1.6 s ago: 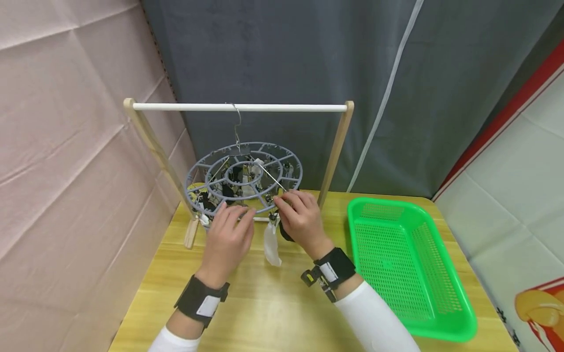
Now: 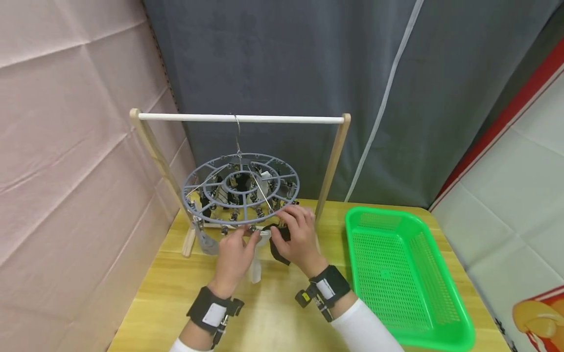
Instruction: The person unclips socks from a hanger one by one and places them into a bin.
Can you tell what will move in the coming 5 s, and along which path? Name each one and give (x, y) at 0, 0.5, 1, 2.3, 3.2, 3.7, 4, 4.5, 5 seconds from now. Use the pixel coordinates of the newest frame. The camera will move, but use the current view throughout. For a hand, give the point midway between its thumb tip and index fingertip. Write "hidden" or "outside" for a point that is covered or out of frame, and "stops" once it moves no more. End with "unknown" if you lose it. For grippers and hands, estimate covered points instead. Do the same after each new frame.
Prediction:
white sock: (256, 262) (256, 260) (258, 264) (253, 272) (267, 264) (290, 255) (307, 248) (348, 226) (376, 227)
right hand: (276, 222) (265, 236) (265, 239) (268, 245) (278, 249) (304, 238) (323, 232) (370, 212) (395, 210)

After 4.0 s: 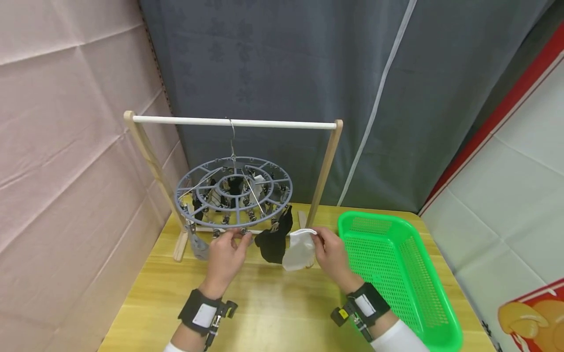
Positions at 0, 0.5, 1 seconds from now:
white sock: (299, 250) (340, 229) (366, 229)
right hand: (315, 235) (362, 215) (386, 214)

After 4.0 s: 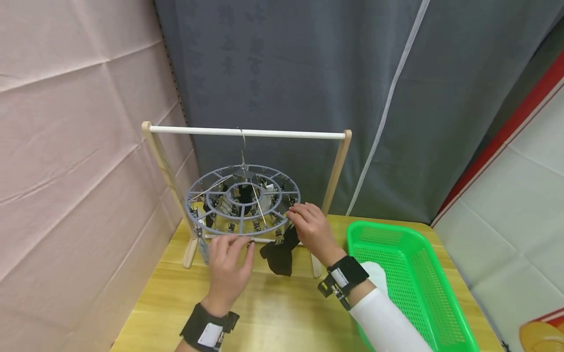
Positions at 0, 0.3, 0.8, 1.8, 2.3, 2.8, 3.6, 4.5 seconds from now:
black sock: (278, 258) (278, 258) (278, 258) (278, 258) (278, 258) (249, 284) (256, 289) (313, 269)
right hand: (292, 217) (287, 221) (282, 223) (267, 230) (259, 253) (256, 269) (259, 277) (323, 258)

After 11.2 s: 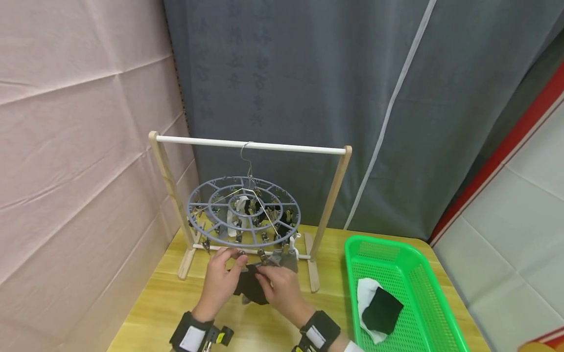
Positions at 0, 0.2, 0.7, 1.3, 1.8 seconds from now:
black sock: (250, 285) (250, 284) (254, 289) (278, 297) hidden
right hand: (257, 275) (257, 277) (259, 282) (288, 286) unknown

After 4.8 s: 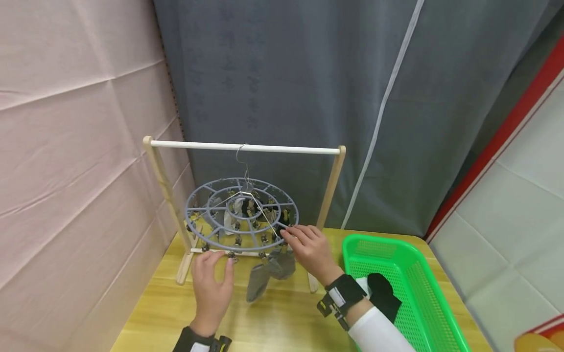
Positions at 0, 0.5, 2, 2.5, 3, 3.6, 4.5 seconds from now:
grey sock: (258, 282) (258, 282) (258, 282) (258, 282) (243, 288) (248, 294) (264, 307)
left hand: (231, 258) (244, 250) (239, 260) (245, 260) stops
right hand: (288, 236) (278, 239) (267, 248) (267, 250) (255, 276) (255, 285) (279, 298)

